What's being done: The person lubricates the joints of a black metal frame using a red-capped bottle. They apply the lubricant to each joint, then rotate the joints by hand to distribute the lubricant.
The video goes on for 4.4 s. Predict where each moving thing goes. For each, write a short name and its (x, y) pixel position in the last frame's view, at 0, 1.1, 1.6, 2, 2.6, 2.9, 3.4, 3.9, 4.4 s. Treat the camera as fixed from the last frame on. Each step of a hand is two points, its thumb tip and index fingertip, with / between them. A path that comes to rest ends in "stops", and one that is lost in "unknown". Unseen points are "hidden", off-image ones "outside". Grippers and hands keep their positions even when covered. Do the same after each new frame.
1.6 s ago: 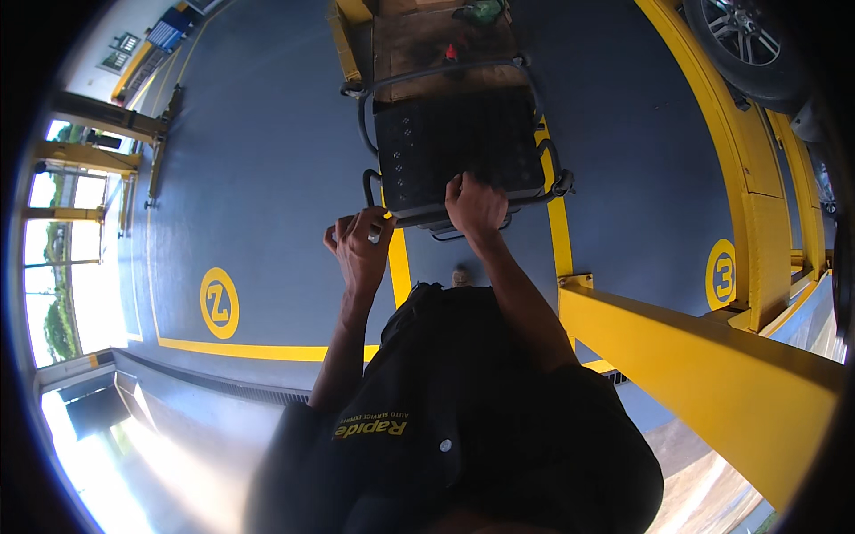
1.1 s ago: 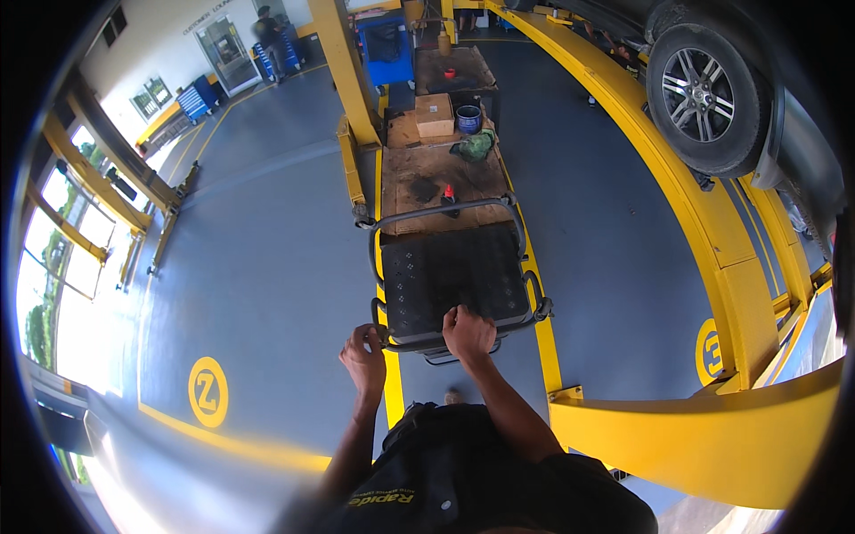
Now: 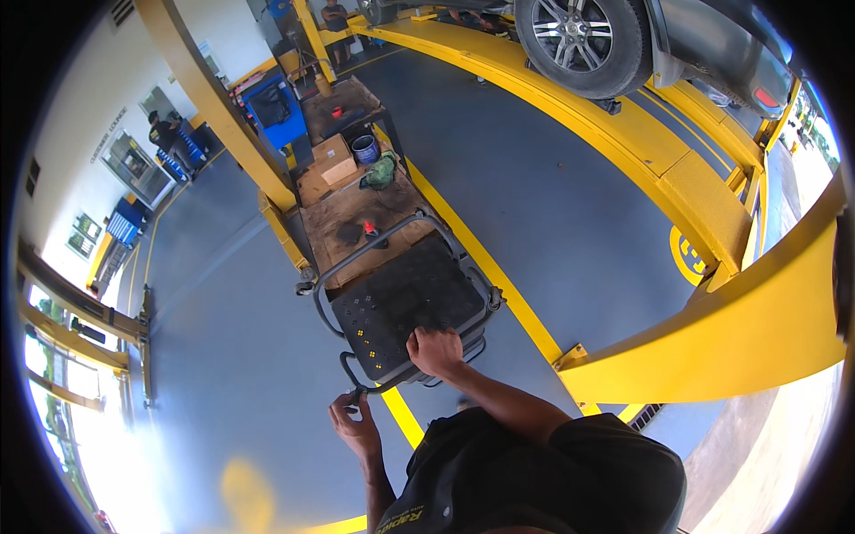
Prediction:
left hand: (360, 397)/(351, 398) (366, 380)/(362, 385) (344, 384)/(346, 387) (348, 399)/(342, 401) (345, 398)/(335, 400) (363, 379)/(358, 381) (374, 388)/(363, 389) (345, 391)/(342, 392) (352, 400)/(341, 395)

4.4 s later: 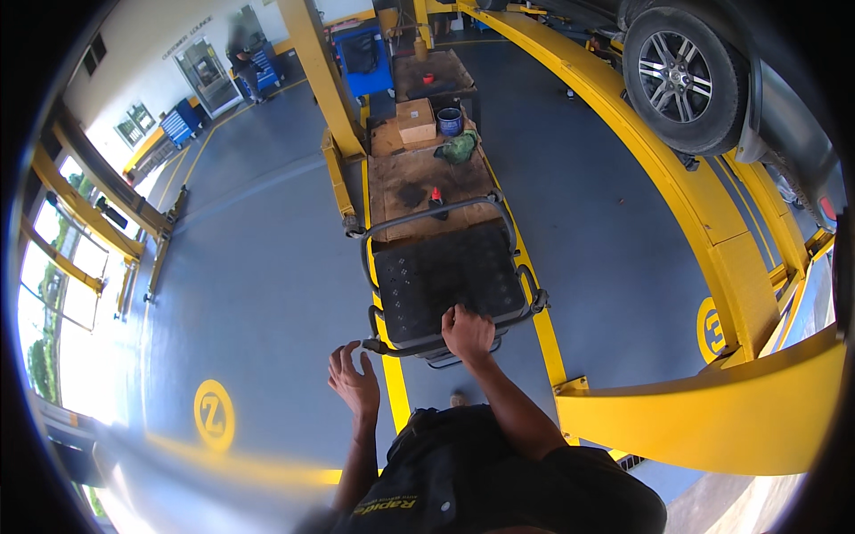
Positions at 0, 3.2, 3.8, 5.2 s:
left hand: (366, 355)/(357, 346) (384, 360)/(374, 348) (387, 343)/(380, 334) (373, 306)/(390, 323)

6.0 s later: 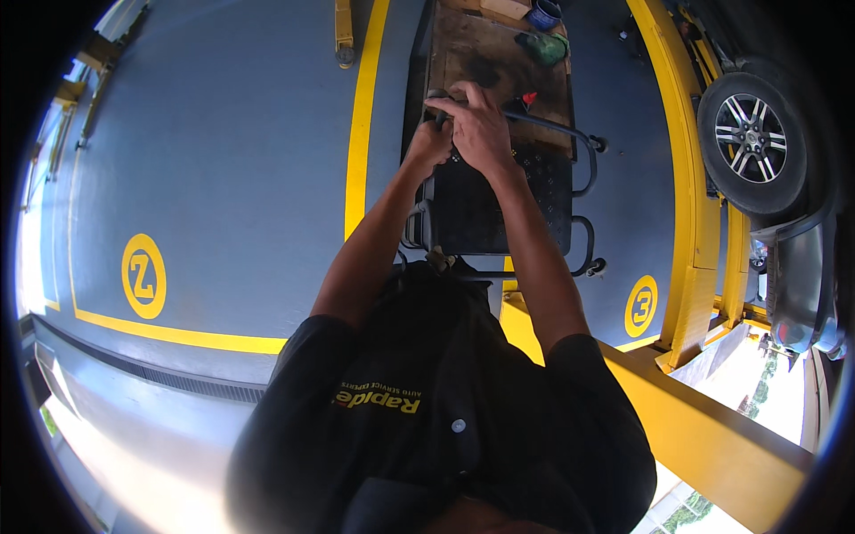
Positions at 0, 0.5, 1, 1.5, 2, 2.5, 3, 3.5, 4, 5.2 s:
right hand: (459, 117)/(433, 100) (464, 120)/(450, 108) (466, 103)/(434, 87) (485, 103)/(456, 91) (473, 107)/(447, 97) (475, 106)/(456, 93) (466, 111)/(446, 102) (471, 113)/(442, 93) (485, 122)/(469, 116) (468, 105)/(465, 84)

